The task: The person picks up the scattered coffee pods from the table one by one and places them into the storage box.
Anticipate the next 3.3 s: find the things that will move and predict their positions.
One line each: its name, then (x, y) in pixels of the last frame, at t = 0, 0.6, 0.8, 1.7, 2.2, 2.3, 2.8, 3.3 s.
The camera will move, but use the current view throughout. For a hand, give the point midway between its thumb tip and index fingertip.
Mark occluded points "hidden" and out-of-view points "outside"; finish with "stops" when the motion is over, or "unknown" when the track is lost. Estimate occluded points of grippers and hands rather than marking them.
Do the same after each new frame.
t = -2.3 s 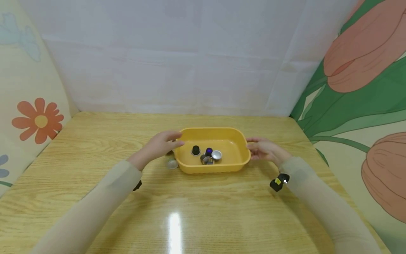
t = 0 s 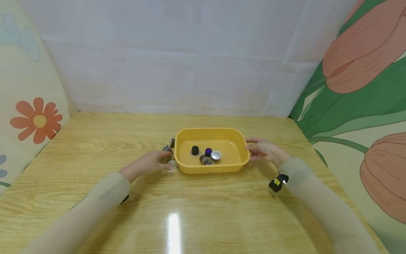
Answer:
green-gold coffee pod with silver lid: (172, 164) (172, 165) (172, 165) (170, 162) (168, 155) (168, 154) (170, 150) (178, 147)
left hand: (166, 159) (169, 159) (169, 159) (165, 159) (164, 154) (164, 154) (166, 148) (172, 145)

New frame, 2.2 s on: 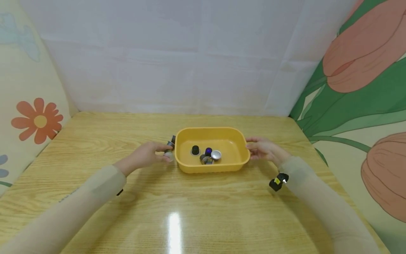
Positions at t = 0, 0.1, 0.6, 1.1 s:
green-gold coffee pod with silver lid: (169, 155) (169, 154) (171, 150) (178, 147)
left hand: (165, 154) (164, 153) (166, 148) (173, 145)

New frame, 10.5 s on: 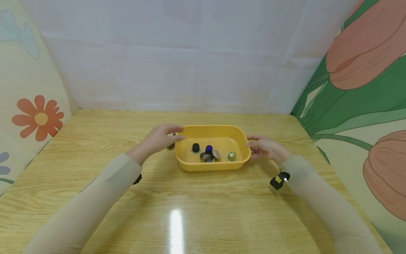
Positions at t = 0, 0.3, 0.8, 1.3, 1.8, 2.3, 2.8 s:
left hand: (177, 132) (173, 133) (168, 135) (166, 137) stops

